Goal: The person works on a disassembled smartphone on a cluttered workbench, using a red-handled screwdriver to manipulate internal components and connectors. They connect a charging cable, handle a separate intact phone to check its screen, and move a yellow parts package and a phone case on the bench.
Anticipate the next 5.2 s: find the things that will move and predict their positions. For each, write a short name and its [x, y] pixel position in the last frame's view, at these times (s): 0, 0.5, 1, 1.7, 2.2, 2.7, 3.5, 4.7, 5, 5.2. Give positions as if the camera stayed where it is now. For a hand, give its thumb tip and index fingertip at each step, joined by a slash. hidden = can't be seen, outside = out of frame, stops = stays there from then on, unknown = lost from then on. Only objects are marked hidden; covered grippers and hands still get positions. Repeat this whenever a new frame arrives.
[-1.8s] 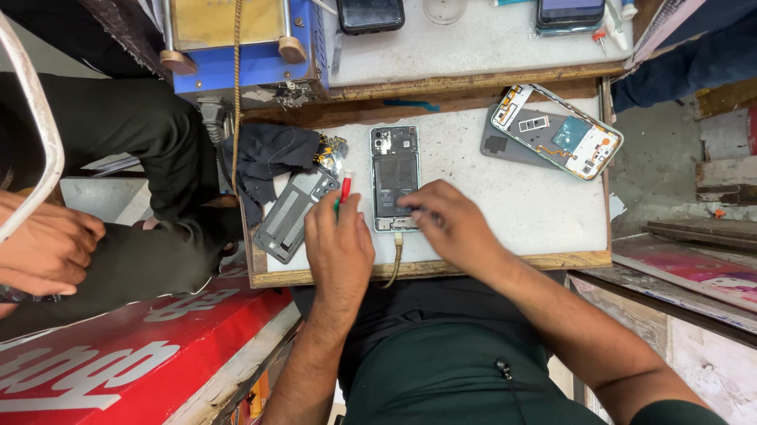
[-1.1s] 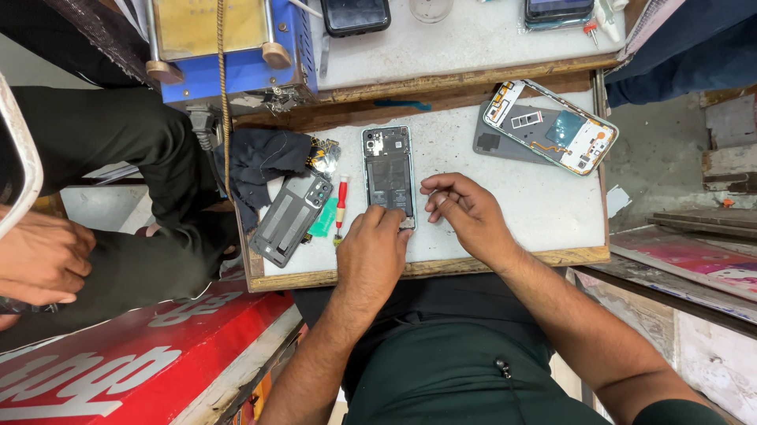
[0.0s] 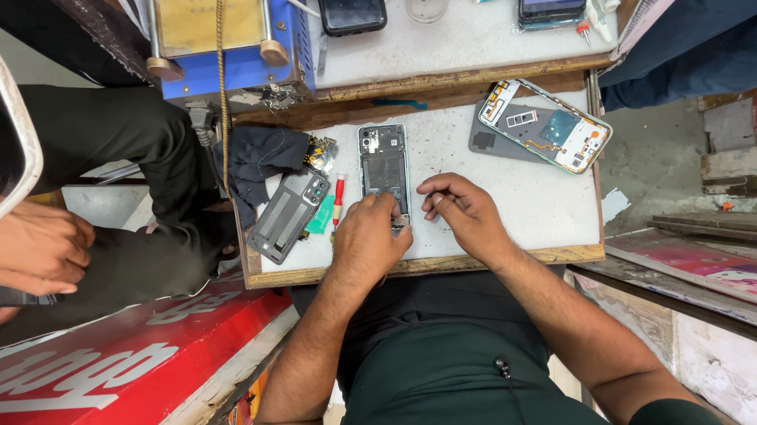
small silver speaker module: [401, 220] [398, 219] [419, 225] [471, 180] hidden hidden hidden hidden hidden [464, 173]
white charging cable: [303, 7] [303, 7] [303, 7] [303, 7] [303, 7] outside outside [361, 128] [356, 111] [303, 127]
left hand: [408, 231]/[392, 215] [402, 227]/[387, 214] [411, 226]/[401, 219] [361, 228]/[343, 222] [350, 159]/[333, 147] outside outside/[311, 4] [354, 197]/[334, 162] [333, 194]/[328, 176] [235, 255]/[224, 249]
right hand: [436, 198]/[421, 192] [430, 205]/[417, 197] [415, 232]/[412, 214] [480, 196]/[480, 177] [463, 193]/[458, 184] [467, 185]/[464, 178] stops

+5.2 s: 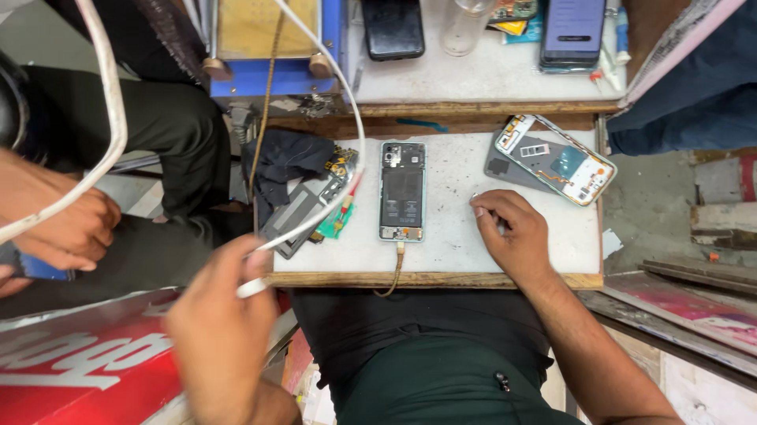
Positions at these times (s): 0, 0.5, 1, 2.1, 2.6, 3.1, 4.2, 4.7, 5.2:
white charging cable: [358, 136] [277, 178] [269, 168] [266, 167] [263, 163] [262, 164] [263, 160] [262, 159] [263, 152]
left hand: [260, 250]/[249, 243] [372, 269]/[366, 256] [404, 255]/[391, 252] [393, 266]/[387, 252] [378, 255]/[371, 243] [382, 255]/[372, 245] [383, 255]/[366, 249] [382, 251]/[370, 244] [344, 236]/[335, 230]
right hand: [479, 210]/[476, 203] [457, 232]/[452, 223] [427, 235]/[415, 224] [437, 244]/[421, 231] [415, 245]/[411, 230] [423, 252]/[409, 240] [427, 200]/[414, 159] [437, 177]/[422, 152] [527, 220]/[521, 211]

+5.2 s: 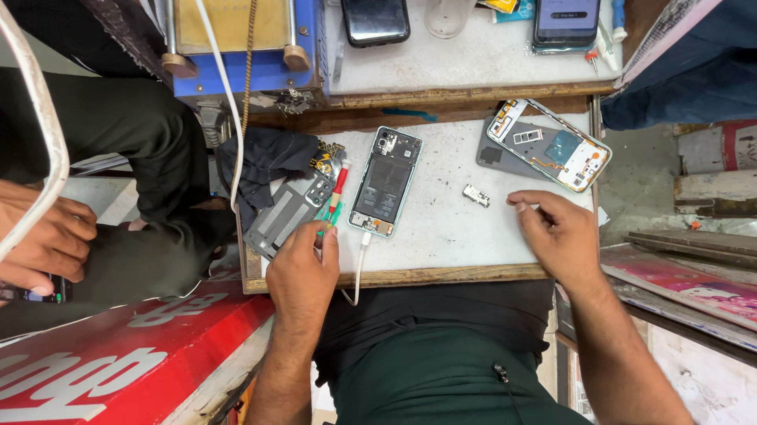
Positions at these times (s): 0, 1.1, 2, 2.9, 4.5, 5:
black Oppo smartphone: [567, 22] outside [561, 115] outside outside outside
left hand: [333, 233]/[323, 227] [360, 221]/[355, 215] [359, 224]/[355, 217] [358, 222]/[354, 217] [398, 238]/[367, 199] [388, 239]/[365, 210]
right hand: [520, 207]/[514, 197] outside [620, 135]/[546, 89] outside [547, 359]/[503, 366] unknown

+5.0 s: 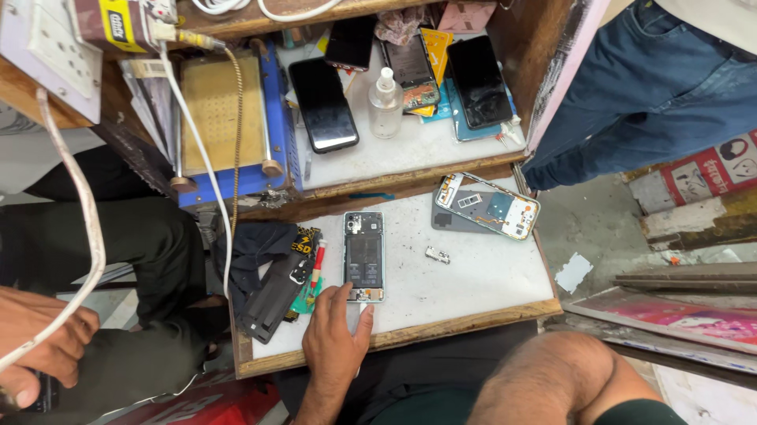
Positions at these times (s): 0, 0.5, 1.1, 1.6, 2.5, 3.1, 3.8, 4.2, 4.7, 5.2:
red-handled screwdriver: [317, 267] [317, 267] [321, 263] [331, 261] stops
left hand: [370, 310]/[346, 285] [364, 309]/[345, 287] [324, 280]/[311, 268] [332, 276]/[321, 266] [332, 275]/[317, 256] [333, 274]/[320, 256] [335, 275]/[319, 255] [337, 273]/[325, 254] [341, 274]/[328, 258] [336, 275]/[327, 261]

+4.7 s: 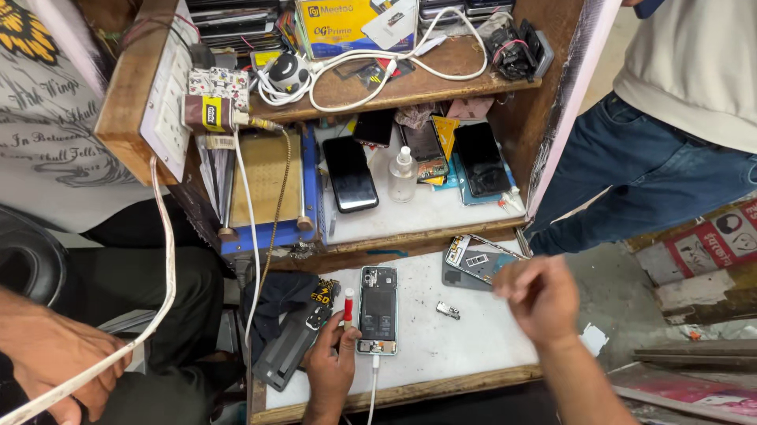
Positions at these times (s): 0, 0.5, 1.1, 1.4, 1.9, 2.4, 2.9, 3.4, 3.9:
red-handled screwdriver: [348, 311] [343, 314] [346, 313] [344, 315] [345, 317] [327, 328] [314, 350] [313, 341] [315, 343]
left hand: [354, 330]/[342, 314] [350, 331]/[341, 317] [352, 331]/[343, 317] [349, 332]/[340, 318] [350, 337]/[340, 321] [341, 338]/[334, 328] [336, 347]/[323, 336] stops
right hand: [560, 260]/[524, 287] [447, 332]/[456, 350] [604, 291]/[605, 220] [524, 250]/[532, 232] [564, 225]/[669, 192] [551, 245]/[538, 251] [432, 346]/[418, 338] [430, 343]/[418, 335] [455, 327]/[454, 304]

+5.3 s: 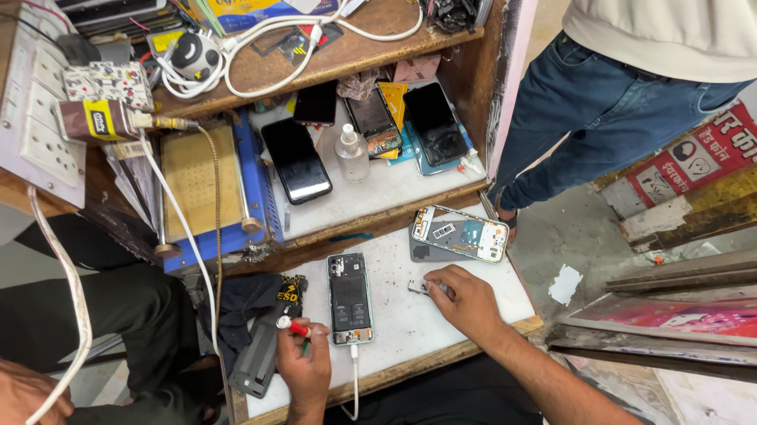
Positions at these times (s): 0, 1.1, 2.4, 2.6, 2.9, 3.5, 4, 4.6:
red-handled screwdriver: [299, 329] [307, 325] [316, 327] [318, 333] [319, 339] [357, 327] [331, 338] [329, 348]
left hand: [318, 328]/[308, 323] [321, 329]/[315, 321] [327, 323]/[325, 327] [330, 324]/[325, 330] [332, 324]/[327, 329] [378, 340]/[340, 308] [355, 335]/[328, 319] [343, 338]/[327, 326]

